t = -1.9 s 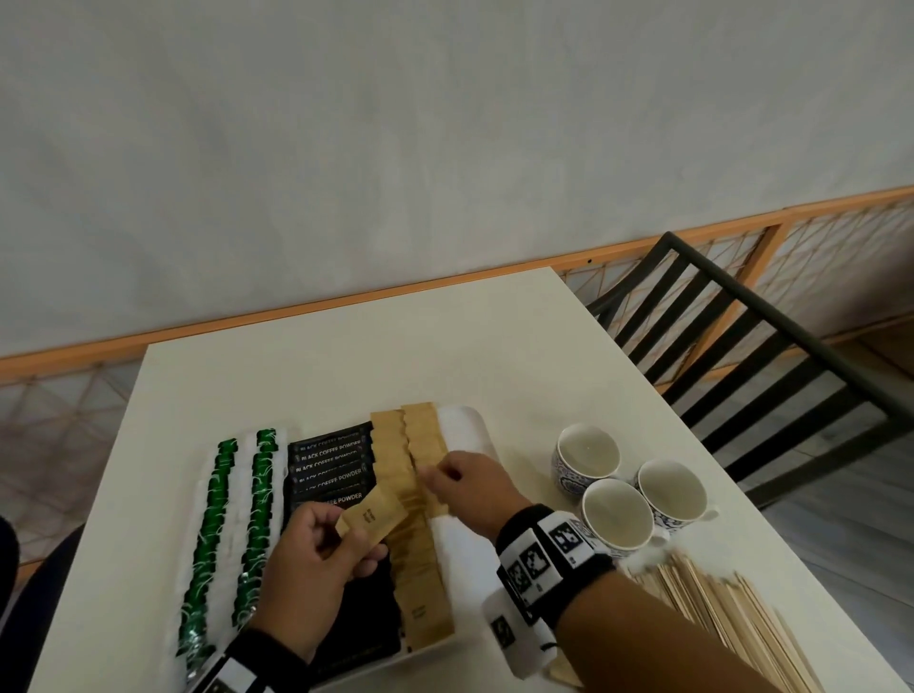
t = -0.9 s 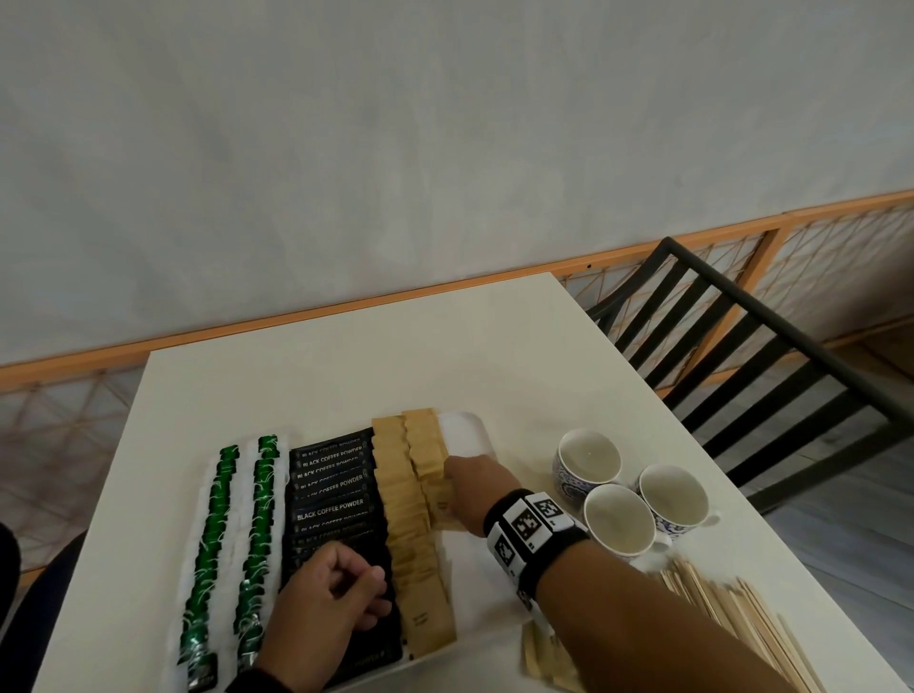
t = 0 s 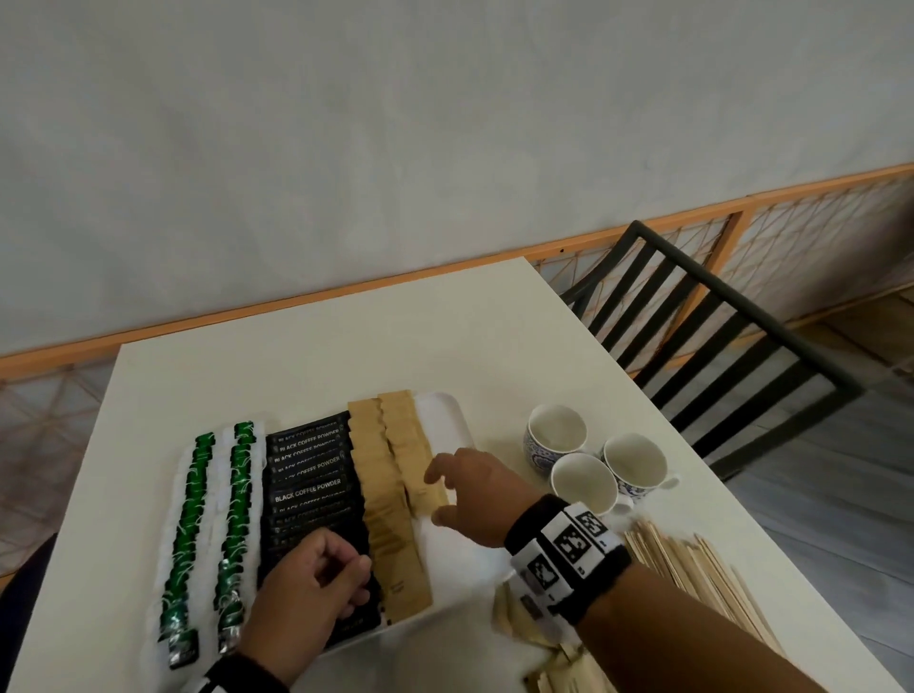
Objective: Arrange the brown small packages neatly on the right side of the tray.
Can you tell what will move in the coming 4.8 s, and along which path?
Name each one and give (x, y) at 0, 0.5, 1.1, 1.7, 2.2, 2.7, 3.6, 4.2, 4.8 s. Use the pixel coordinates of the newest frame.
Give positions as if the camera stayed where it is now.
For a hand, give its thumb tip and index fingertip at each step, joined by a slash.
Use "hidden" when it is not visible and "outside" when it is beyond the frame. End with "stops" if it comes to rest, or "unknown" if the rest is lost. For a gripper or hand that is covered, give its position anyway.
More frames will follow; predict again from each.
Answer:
brown paper packet: hidden (570, 627) (572, 615) (516, 600) (437, 501) (431, 501) hidden hidden hidden
brown paper packet: hidden (534, 608) (532, 600) (445, 578) (358, 570) (358, 562) (393, 543) (436, 524) (440, 530)
left hand: (361, 562)/(353, 571) (519, 619)/(524, 581) (537, 624)/(523, 595) (436, 573)/(442, 583) (344, 557)/(357, 562) (346, 581)/(358, 560) (377, 568)/(387, 575) (373, 586)/(380, 591) (380, 602)/(387, 608)
right hand: (430, 510)/(424, 473) (575, 620)/(568, 588) (565, 593)/(563, 576) (516, 594)/(520, 591) (446, 507)/(465, 515) (435, 503)/(450, 494) (386, 559)/(396, 546) (440, 520)/(435, 492) (477, 539)/(482, 524)

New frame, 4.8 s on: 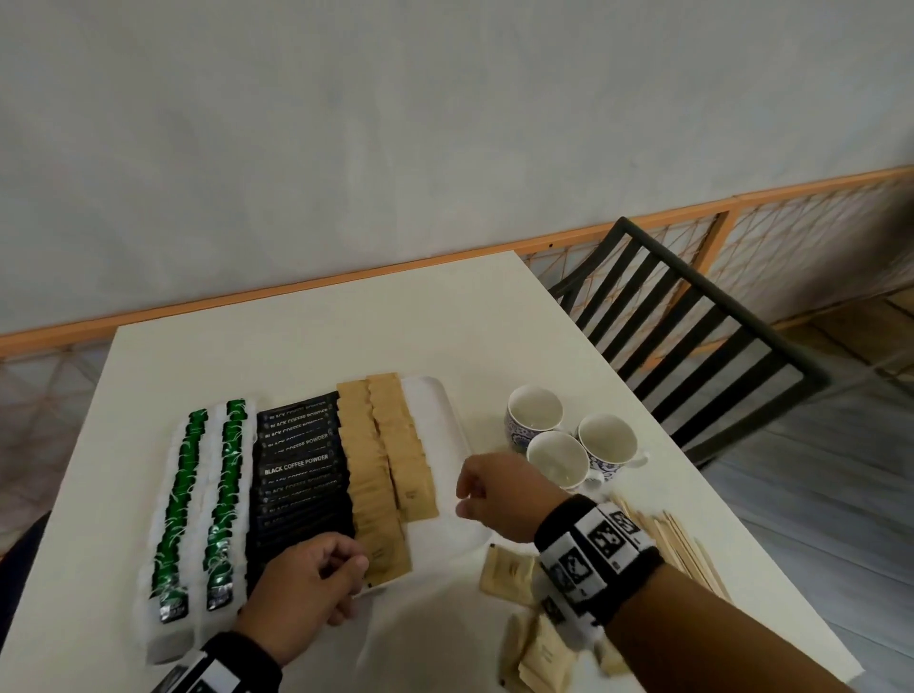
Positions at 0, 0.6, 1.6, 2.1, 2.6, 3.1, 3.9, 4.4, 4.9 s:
brown paper packet: (548, 657) (534, 667) (404, 525) (429, 508) (413, 506) (413, 487) hidden hidden hidden
brown paper packet: hidden hidden (386, 540) (362, 560) (351, 543) (387, 533) (421, 533) stops
brown paper packet: (507, 574) (507, 574) (507, 574) (507, 574) hidden hidden hidden (502, 568) (448, 581)
left hand: (360, 562)/(367, 568) (393, 585)/(399, 583) (387, 534)/(389, 540) (358, 558)/(362, 542) (343, 568)/(348, 529) (370, 562)/(355, 561) (351, 572)/(352, 576) (374, 589)/(374, 589) (385, 578)/(385, 595)
right hand: (453, 507)/(459, 494) (540, 667)/(505, 626) (414, 544)/(408, 520) (438, 493)/(432, 483) (423, 498)/(412, 467) (381, 559)/(393, 554) (420, 527)/(432, 481) (514, 557)/(520, 544) (454, 583)/(482, 582)

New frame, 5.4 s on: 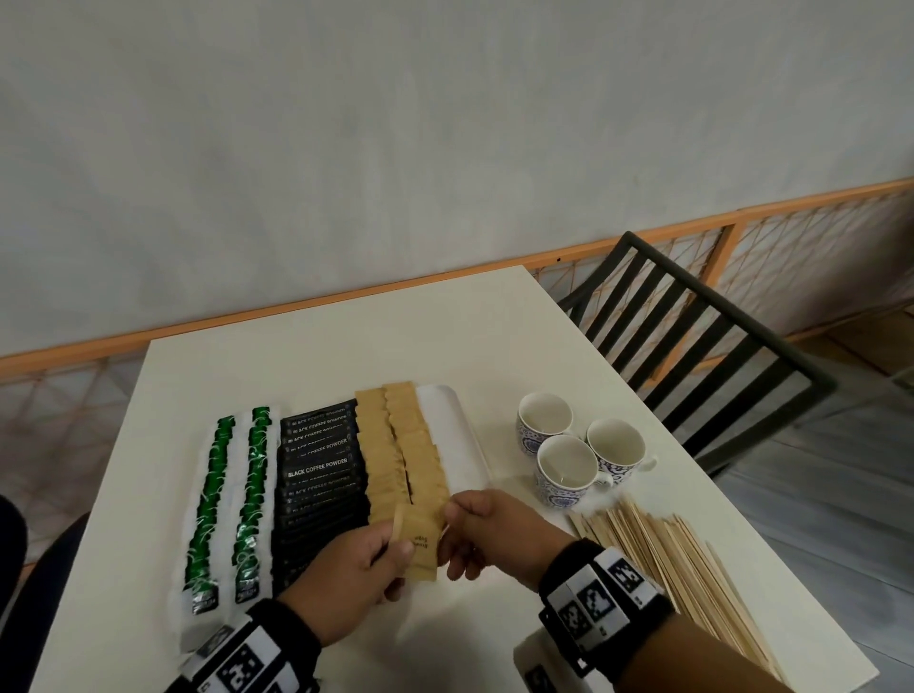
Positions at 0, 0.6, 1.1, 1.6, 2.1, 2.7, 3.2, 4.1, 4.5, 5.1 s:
brown paper packet: (417, 543) (440, 590) (438, 540) (434, 540) (442, 540) stops
brown paper packet: hidden hidden hidden hidden (580, 603) (615, 618) (602, 617) (605, 600) (614, 598) (495, 550)
brown paper packet: hidden hidden hidden hidden hidden hidden (559, 605) (562, 603) (565, 606) (440, 587)
left hand: (411, 542)/(411, 568) (414, 555)/(409, 574) (389, 557)/(385, 571) (381, 560)/(380, 574) (435, 575)/(431, 586) (593, 594)/(594, 559) (560, 609)/(576, 568) (553, 625)/(578, 567) (550, 634)/(563, 584) (435, 606)/(442, 599)
right hand: (439, 513)/(432, 534) (443, 581)/(463, 579) (435, 535)/(452, 521) (440, 533)/(447, 493) (575, 581)/(572, 571) (622, 618)/(639, 614) (610, 661)/(603, 583) (623, 588)/(626, 617) (633, 590)/(624, 610) (513, 552)/(514, 560)

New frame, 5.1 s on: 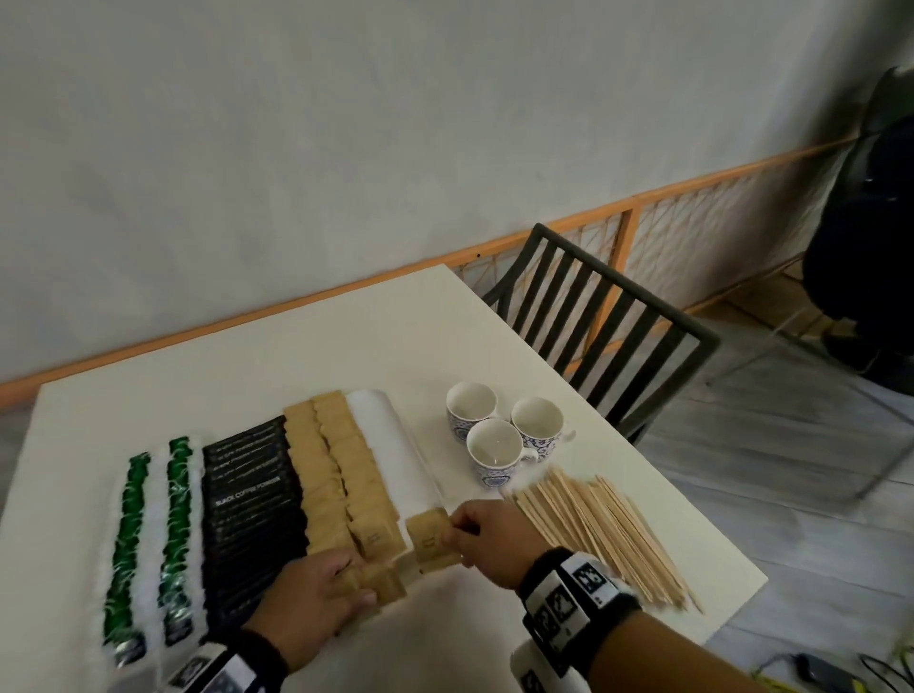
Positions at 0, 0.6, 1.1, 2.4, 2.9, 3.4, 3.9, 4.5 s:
brown paper packet: (431, 537) (369, 518) (372, 531) hidden hidden hidden hidden hidden
brown paper packet: (378, 583) (305, 588) (309, 586) (341, 541) (378, 528) hidden hidden hidden
brown paper packet: hidden hidden hidden hidden hidden (340, 555) (382, 542) (374, 535)
brown paper packet: hidden (285, 631) (287, 630) (325, 607) (305, 614) (322, 619) (321, 638) (308, 639)
left hand: (376, 603)/(380, 594) (305, 603)/(294, 607) (308, 605)/(295, 610) (343, 574)/(330, 569) (303, 562)/(313, 565) (333, 565)/(343, 573) (339, 581)/(343, 590) (321, 575)/(326, 588)
right hand: (449, 536)/(450, 543) (374, 538)/(372, 498) (379, 523)/(370, 500) (352, 555)/(359, 542) (382, 521)/(387, 514) (351, 583)/(336, 539) (387, 560)/(401, 541) (376, 531)/(373, 507)

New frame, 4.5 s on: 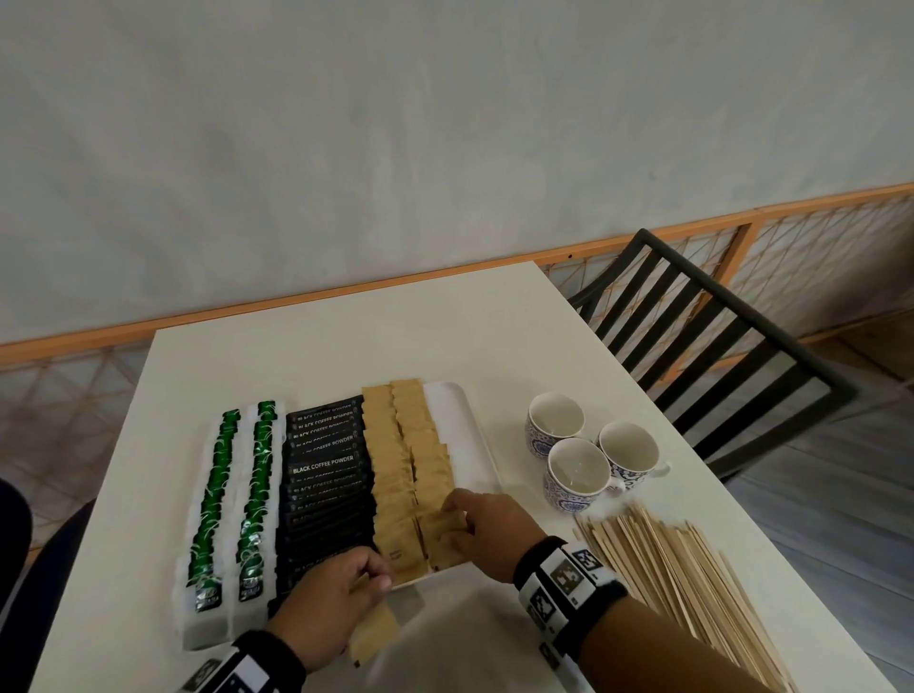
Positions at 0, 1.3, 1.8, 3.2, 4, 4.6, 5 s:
brown paper packet: (373, 632) (410, 549) (459, 542) (444, 546) stops
left hand: (391, 569)/(393, 583) (399, 542)/(414, 503) (424, 513)/(427, 521) (419, 519)/(434, 491) (434, 531)/(431, 511) unknown
right hand: (446, 534)/(444, 507) (420, 544)/(419, 539) (466, 550)/(480, 547) (454, 522)/(470, 495) (442, 465)/(447, 467) unknown

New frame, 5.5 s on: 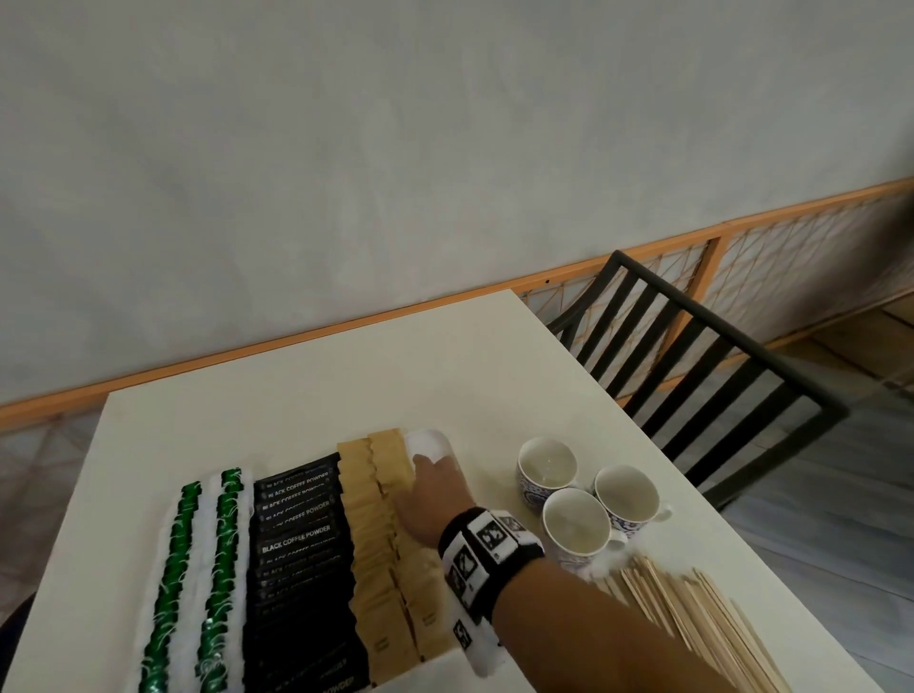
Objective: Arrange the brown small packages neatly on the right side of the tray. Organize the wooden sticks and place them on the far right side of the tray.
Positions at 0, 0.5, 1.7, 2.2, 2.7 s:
pile of wooden sticks: (688, 617) hidden (663, 657) stops

